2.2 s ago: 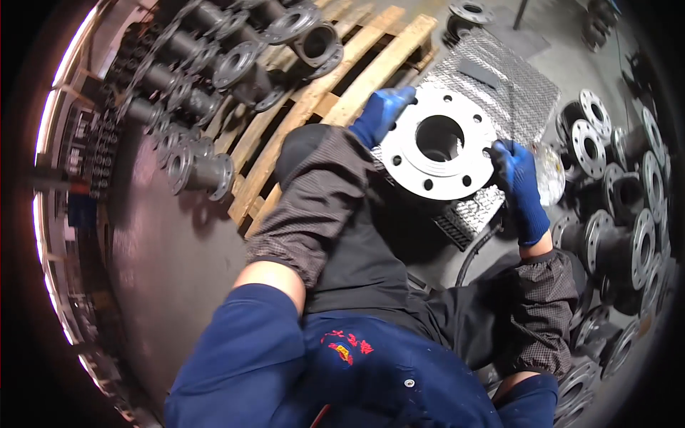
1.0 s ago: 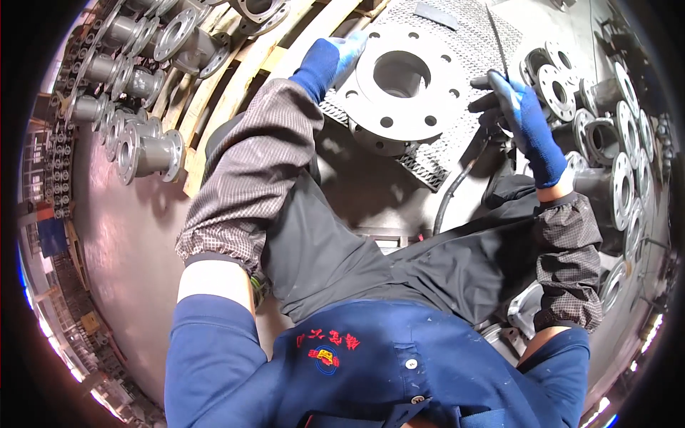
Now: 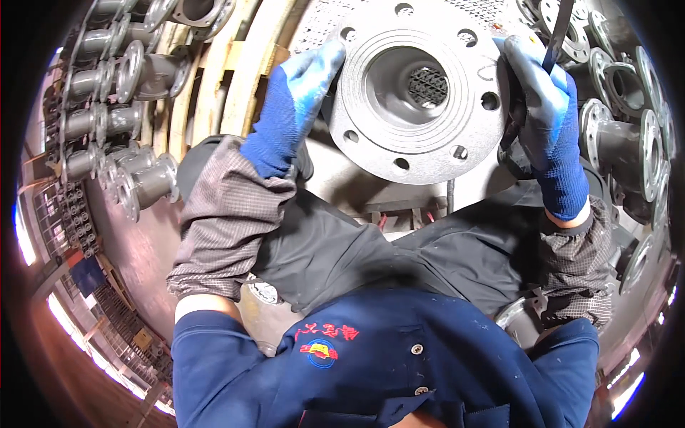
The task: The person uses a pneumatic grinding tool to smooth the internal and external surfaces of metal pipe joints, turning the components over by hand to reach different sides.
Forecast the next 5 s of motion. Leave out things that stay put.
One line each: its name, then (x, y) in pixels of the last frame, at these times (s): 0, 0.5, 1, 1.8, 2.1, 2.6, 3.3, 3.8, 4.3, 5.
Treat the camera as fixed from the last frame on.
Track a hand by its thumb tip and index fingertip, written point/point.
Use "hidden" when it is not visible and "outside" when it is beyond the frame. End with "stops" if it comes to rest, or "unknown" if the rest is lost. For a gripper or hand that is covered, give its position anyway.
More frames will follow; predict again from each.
grey flanged metal pipe joint: (417, 94) (363, 106) (369, 70) (334, 91) (341, 72) (347, 68) (343, 58) (346, 53) (346, 75) (334, 75)
thin flat metal scraper blade: (548, 66) (464, 68) (480, 95) (447, 56) (443, 45) (459, 43) (481, 41) (449, 88) (479, 67) (452, 86)
left hand: (342, 59)/(345, 53) (393, 157)/(339, 62) (299, 89)/(274, 44) (256, 96)/(263, 63) (287, 55)/(252, 23) (329, 54)/(284, 11) (299, 36)/(260, 6) (296, 42)/(266, 9) (260, 55)/(263, 17) (287, 100)/(248, 52)
right hand: (513, 70)/(499, 37) (447, 58)/(409, 24) (466, 89)/(449, 96) (422, 81)/(416, 55) (426, 39)/(404, 51) (360, 16)/(361, 1) (463, 26)/(451, 50) (426, 81)/(420, 97) (457, 60)/(435, 73) (428, 97)/(413, 91)

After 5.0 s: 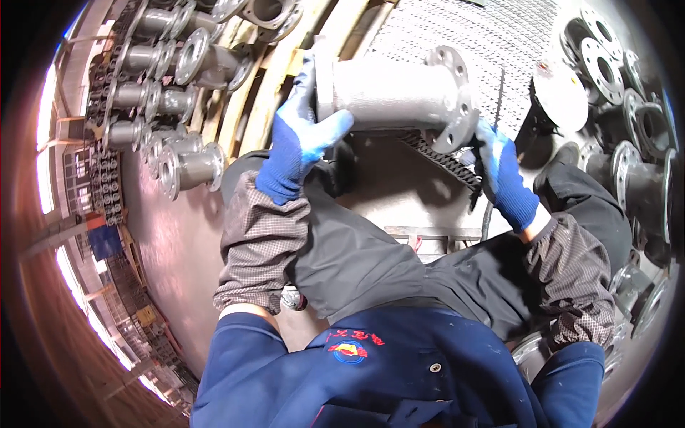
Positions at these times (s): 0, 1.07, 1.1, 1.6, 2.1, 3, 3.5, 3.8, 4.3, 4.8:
grey flanged metal pipe joint: (394, 96) (398, 108) (398, 109) (395, 98) (362, 97) (402, 87) (398, 93) (397, 87) (396, 94) (399, 93)
thin flat metal scraper blade: (497, 120) (360, 12) (357, 14) (484, 54) (389, 38) (343, 83) (324, 83) (337, 139) (328, 102) (329, 99)
left hand: (351, 112)/(317, 62) (356, 103)/(330, 52) (355, 106)/(331, 55) (342, 101)/(319, 55) (330, 99)/(315, 65) (337, 101)/(322, 68) (322, 101)/(308, 73) (321, 107)/(316, 73) (327, 108)/(309, 76) (329, 108)/(315, 75)
right hand: (475, 128)/(461, 121) (365, 40)/(357, 33) (361, 41)/(355, 30) outside/(434, 11) (399, 54)/(390, 45) (340, 89)/(334, 82) (328, 95)/(321, 74) (316, 91)/(314, 85) (332, 111)/(328, 86) (335, 109)/(332, 86)

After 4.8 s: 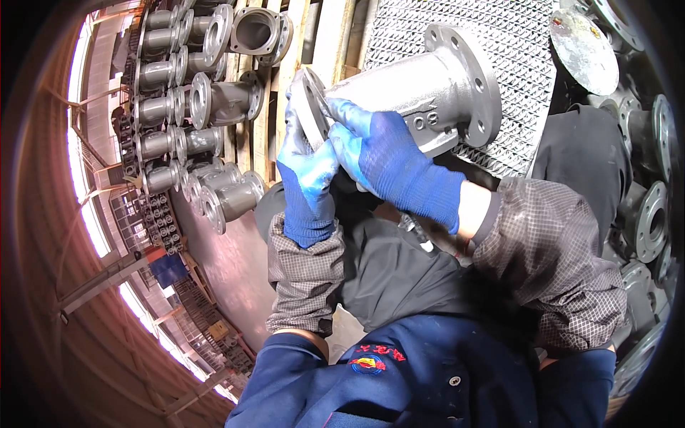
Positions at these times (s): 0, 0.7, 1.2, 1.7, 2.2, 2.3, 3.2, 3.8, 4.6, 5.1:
grey flanged metal pipe joint: (407, 96) (407, 97) (406, 96) (406, 98) (388, 115) (395, 111) (416, 70) (422, 100) (412, 127) (416, 110)
thin flat metal scraper blade: (334, 124) (332, 121) (331, 119) (362, 172) (470, 117) (538, 112) (614, 109) (497, 54) (496, 52) (532, 64)
left hand: (335, 134)/(314, 101) (332, 135)/(314, 99) (333, 137)/(314, 95) (333, 137)/(313, 103) (345, 135)/(314, 91) (347, 136)/(312, 88) (344, 14)/outside (440, 148)/(433, 65) (343, 105)/(349, 114) (337, 62)/(340, 15)
right hand: (342, 134)/(333, 108) (339, 131)/(330, 108) (338, 129)/(331, 103) (335, 129)/(329, 120) (412, 23)/(406, 24) (478, 15)/(464, 13) (624, 79)/(598, 43) (487, 48)/(464, 16) (488, 77)/(474, 64) (492, 84)/(495, 41)

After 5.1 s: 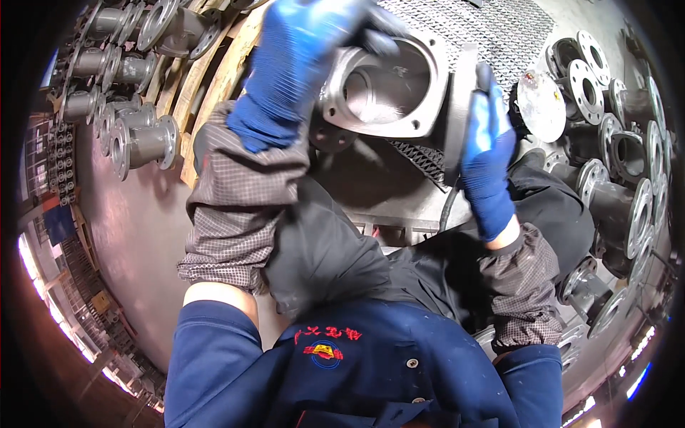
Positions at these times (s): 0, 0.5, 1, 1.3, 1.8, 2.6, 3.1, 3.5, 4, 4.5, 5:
grey flanged metal pipe joint: (391, 91) (426, 108) (397, 102) (387, 107) (392, 97) (394, 73) (394, 66) (371, 88) (411, 69) (407, 84) (403, 81)
thin flat metal scraper blade: (499, 95) (519, 115) (497, 110) (469, 138) (472, 128) (459, 132) (461, 135) (466, 131) (468, 139) (470, 192) (478, 157)
pneumatic pencil grinder with black hose: (518, 157) (518, 157) (518, 157) (518, 157) (518, 157) (518, 157) (518, 157) hidden hidden hidden (484, 162)
left hand: (377, 13)/outside (359, 46)/(373, 52) (360, 67)/(381, 33) (361, 79)/(336, 28) (354, 77)/(330, 20) (336, 36)/(361, 4) (359, 56)/(321, 8) (300, 54)/(307, 37) (357, 48)/outside (349, 72)/(334, 9) (340, 78)/(321, 13)
right hand: (471, 94)/(486, 66) (508, 124)/(497, 111) (491, 115)/(469, 102) (471, 133)/(450, 119) (476, 117)/(456, 106) (449, 125)/(461, 100) (464, 107)/(454, 103) (457, 120)/(457, 108) (481, 101)/(463, 101) (491, 145)/(478, 140) (473, 157)/(475, 165)

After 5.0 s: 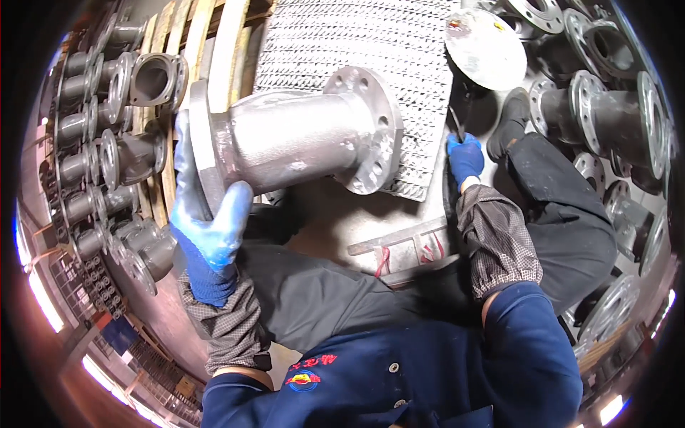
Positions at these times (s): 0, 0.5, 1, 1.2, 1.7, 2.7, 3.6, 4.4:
grey flanged metal pipe joint: (298, 137) (292, 148) (282, 153) (288, 158) (310, 164) (293, 150) stops
thin flat metal scraper blade: (457, 128) (470, 126) (385, 164) (310, 200) (291, 239) (433, 146) (436, 144) (452, 150)
pneumatic pencil grinder with black hose: (462, 134) (473, 115) (229, 262) (247, 259) (261, 281) (412, 160) (413, 163) (425, 163)
left hand: (234, 183)/(191, 129) (246, 173)/(190, 122) (211, 185)/(196, 136) (214, 189)/(219, 144) (221, 211)/(193, 143) (249, 176)/(198, 129) (247, 174)/(189, 126) (252, 174)/(192, 127)
right hand: (452, 132)/(459, 137) (454, 129)/(460, 128) (255, 250)/(255, 231) (275, 216)/(267, 245) (256, 252)/(254, 287) (417, 171)/(403, 143) (420, 164)/(403, 141) (440, 168)/(424, 143)

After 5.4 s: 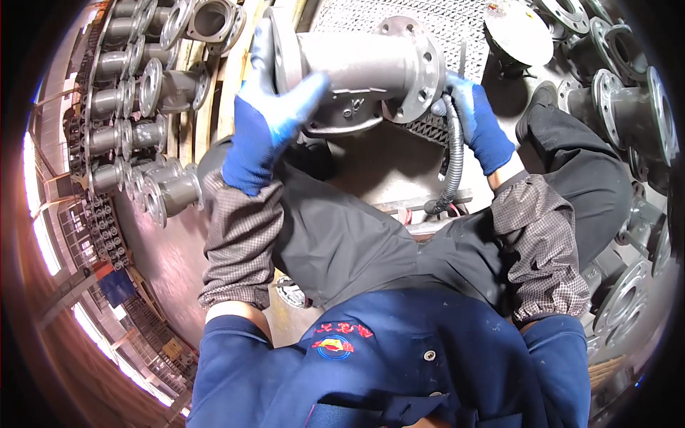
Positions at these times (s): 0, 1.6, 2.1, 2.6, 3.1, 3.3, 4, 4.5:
grey flanged metal pipe joint: (355, 73) (366, 71) (354, 52) (352, 42) (347, 44) (339, 48) (364, 70) (380, 53)
thin flat metal scraper blade: (460, 80) (499, 83) (528, 92) (509, 107) (498, 107) (528, 93) (528, 91) (362, 73)
pneumatic pencil grinder with black hose: (449, 105) (478, 94) (496, 92) (477, 111) (474, 114) (496, 82) (480, 79) (304, 85)
left hand: (321, 72)/(282, 26) (320, 56)/(288, 15) (304, 27)/outside (299, 19)/outside outside (253, 5)/(267, 1) (307, 58)/(278, 18) (248, 54)/(287, 20)
right hand: (431, 100)/(431, 84) (474, 82)/(464, 80) (503, 91)/(487, 82) (486, 121)/(472, 108) (488, 123)/(473, 109) (505, 91)/(493, 79) (488, 98)/(471, 80) (320, 101)/(304, 113)

